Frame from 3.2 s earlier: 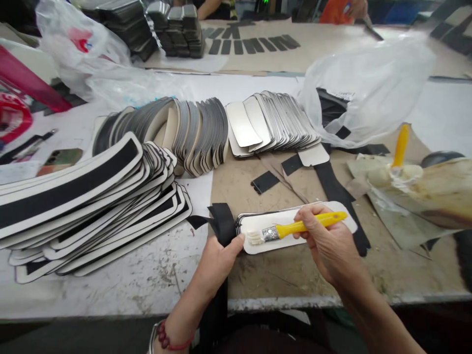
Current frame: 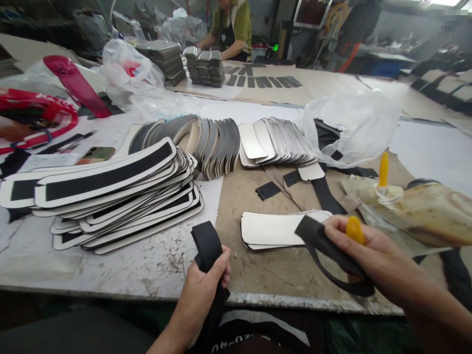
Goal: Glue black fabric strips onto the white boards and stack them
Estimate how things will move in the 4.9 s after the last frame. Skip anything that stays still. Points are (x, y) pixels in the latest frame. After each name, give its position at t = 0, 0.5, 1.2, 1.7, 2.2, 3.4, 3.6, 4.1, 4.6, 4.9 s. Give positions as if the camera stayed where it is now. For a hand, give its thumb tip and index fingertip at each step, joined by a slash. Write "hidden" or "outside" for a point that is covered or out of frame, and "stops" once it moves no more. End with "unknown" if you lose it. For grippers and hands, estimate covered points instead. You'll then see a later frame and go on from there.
yellow-handled glue brush: (355, 241) (267, 222) (263, 220) (261, 221) (260, 221) (343, 239) (345, 228) (329, 224) stops
bundle of black fabric strips: (209, 254) (226, 220) (226, 218) (226, 218) (227, 218) (216, 225) (216, 224) (218, 228) stops
black fabric strip: (332, 254) (287, 246) (283, 245) (285, 248) (285, 250) (277, 233) (277, 230) (273, 230) stops
left hand: (231, 251)/(231, 255) (245, 227)/(241, 234) (246, 224)/(240, 234) (247, 225)/(241, 235) (249, 226)/(243, 233) (237, 225)/(228, 217) stops
right hand: (322, 232)/(326, 242) (252, 224)/(258, 231) (254, 220)/(258, 224) (254, 222)/(254, 223) (254, 223)/(255, 223) (318, 235)/(327, 247) (320, 227)/(328, 236) (316, 223)/(323, 227) stops

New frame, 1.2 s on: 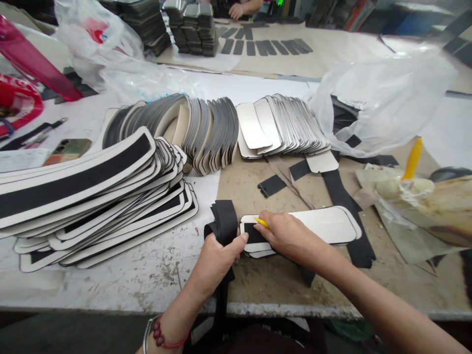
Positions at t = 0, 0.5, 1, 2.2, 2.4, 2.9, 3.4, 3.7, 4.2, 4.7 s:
white board: (299, 228) (299, 228) (299, 228) (299, 228) (299, 228) (299, 228) (299, 228) (305, 247) (312, 270) (391, 327)
yellow-handled glue brush: (267, 224) (264, 226) (263, 225) (368, 256) (369, 240) (343, 228) (341, 228) (340, 227) (343, 233) (442, 269)
bundle of black fabric strips: (224, 226) (224, 225) (225, 225) (212, 234) (213, 233) (215, 237) (216, 238) (213, 240) (205, 250) (196, 255)
black fabric strip: (291, 256) (293, 259) (292, 261) (285, 243) (285, 239) (279, 236) (278, 237) (278, 239) (275, 247) (293, 253)
left hand: (247, 233)/(241, 245) (249, 233)/(242, 244) (251, 233)/(245, 241) (238, 234)/(226, 222) (238, 235)/(226, 221) (239, 232)/(227, 216) (239, 234)/(226, 217) (238, 237)/(227, 220) (234, 249)/(220, 230) (227, 248)/(212, 234)
right hand: (257, 225)/(261, 228) (256, 228)/(256, 227) (257, 229)/(257, 227) (335, 249)/(346, 264) (337, 236)/(345, 247) (329, 226)/(335, 229) (326, 226)/(332, 228) (327, 226)/(332, 229) (330, 231)/(338, 233) (415, 235)/(403, 259)

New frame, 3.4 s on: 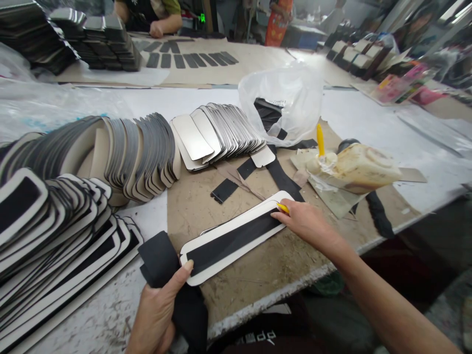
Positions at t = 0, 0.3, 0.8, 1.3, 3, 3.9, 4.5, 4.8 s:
white board: (236, 239) (237, 244) (235, 257) (240, 269) (240, 271) (245, 279) (281, 346) (283, 342)
yellow-handled glue brush: (286, 210) (285, 210) (287, 215) (336, 222) (299, 252) (315, 226) (260, 276) (259, 279)
bundle of black fabric strips: (167, 270) (161, 274) (147, 292) (129, 307) (168, 293) (154, 284) (181, 280) (184, 280)
black fabric strip: (235, 241) (235, 243) (231, 253) (236, 255) (240, 261) (247, 269) (285, 321) (286, 319)
left hand: (191, 255)/(179, 240) (189, 260)/(178, 245) (182, 276)/(168, 260) (169, 280)/(154, 270) (193, 284)/(186, 274) (182, 276)/(180, 264) (202, 287)/(202, 266) (203, 287)/(203, 269)
right hand: (275, 213)/(281, 213) (275, 213)/(281, 214) (277, 217)/(285, 216) (315, 203)/(318, 223) (284, 237)/(298, 250) (285, 237)/(285, 225) (242, 294)/(255, 289) (243, 292)/(254, 289)

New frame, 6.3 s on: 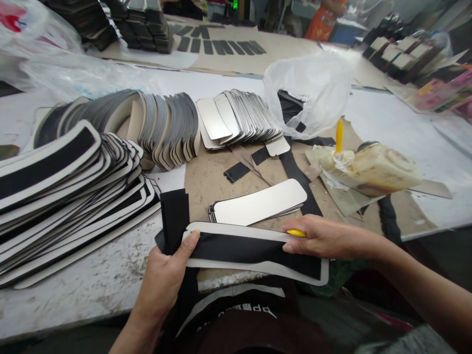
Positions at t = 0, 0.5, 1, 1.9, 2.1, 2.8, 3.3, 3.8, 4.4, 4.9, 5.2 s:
white board: (254, 252) (243, 238) (247, 241) (244, 238) (246, 238) (250, 237) (257, 238) (258, 236) (244, 236) (251, 231) (241, 230)
yellow-handled glue brush: (299, 234) (330, 230) (324, 231) (325, 231) (325, 230) (323, 229) (320, 240) (321, 239) (323, 236) (318, 243) (313, 236)
bundle of black fabric strips: (174, 228) (164, 226) (168, 231) (167, 231) (168, 231) (171, 233) (177, 237) (172, 237) (168, 236) (168, 233) (165, 232)
black fabric strip: (254, 252) (243, 238) (247, 240) (244, 238) (246, 238) (250, 235) (257, 238) (258, 236) (244, 236) (251, 231) (241, 230)
left hand: (198, 231)/(194, 227) (191, 225)/(186, 227) (193, 229)/(189, 229) (193, 230)/(187, 227) (194, 230)/(190, 228) (196, 229)/(192, 225) (196, 233)/(197, 223) (186, 234)/(193, 232) (199, 239)/(192, 236) (192, 236)/(194, 226) (189, 232)/(187, 222)
right hand: (286, 250)/(293, 249) (300, 235)/(304, 236) (297, 224)/(301, 237) (297, 229)/(300, 235) (297, 225)/(306, 237) (297, 223)/(299, 233) (301, 228)/(293, 227) (293, 224)/(291, 230) (300, 218)/(303, 229) (306, 212)/(308, 224) (303, 205)/(304, 229)

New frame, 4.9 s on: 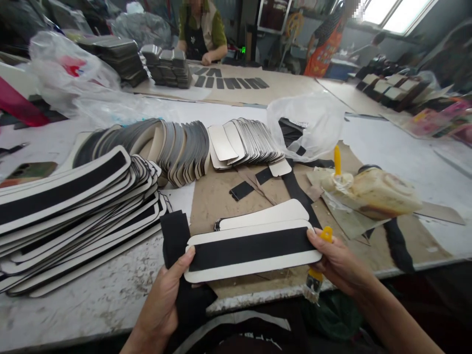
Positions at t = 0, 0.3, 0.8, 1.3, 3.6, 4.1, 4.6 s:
white board: (253, 250) (244, 248) (243, 246) (155, 203) hidden (35, 201) (35, 201)
yellow-handled glue brush: (319, 264) (314, 257) (308, 251) (215, 191) (364, 169) (341, 204) (265, 221)
bundle of black fabric strips: (176, 248) (173, 247) (167, 247) outside hidden (201, 226) (200, 225)
black fabric strip: (253, 250) (244, 248) (243, 246) (155, 201) hidden (35, 201) (35, 201)
left hand: (197, 252)/(199, 242) (195, 247)/(193, 238) (194, 249)/(191, 244) outside unknown
right hand: (305, 232)/(308, 244) (302, 225)/(305, 249) (290, 222)/(294, 232) (197, 166)/(213, 186) (359, 165)/(358, 168) (333, 197)/(331, 202) (269, 210)/(267, 216)

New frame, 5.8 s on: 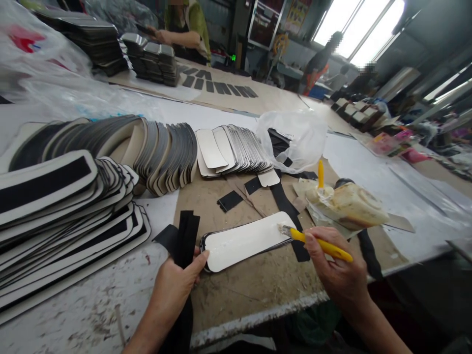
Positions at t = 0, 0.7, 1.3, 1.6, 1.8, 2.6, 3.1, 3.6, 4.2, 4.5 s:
white board: (249, 241) (249, 241) (249, 241) (249, 241) (249, 241) (249, 241) (249, 241) (243, 242) (236, 244) (235, 245)
yellow-handled glue brush: (314, 242) (300, 256) (263, 277) (299, 261) (319, 252) (226, 238) (226, 239) (285, 226) (297, 227) (295, 224)
bundle of black fabric strips: (183, 244) (182, 261) (206, 288) (186, 301) (173, 268) (185, 246) (187, 244) (179, 247) (172, 253) (171, 252)
black fabric strip: hidden hidden (237, 272) (279, 267) (304, 263) (244, 253) (245, 255) (244, 243) (236, 245) (235, 245)
left hand: (211, 248)/(200, 253) (194, 264)/(205, 274) (227, 296)/(236, 321) (207, 304)/(210, 334) (200, 269)/(195, 275) (203, 253)/(199, 257) (209, 248)/(201, 257) (203, 253)/(193, 264) (197, 256)/(188, 261) (198, 254)/(187, 257)
right hand: (310, 239)/(307, 236) (291, 241)/(278, 248) (248, 249)/(248, 257) unknown

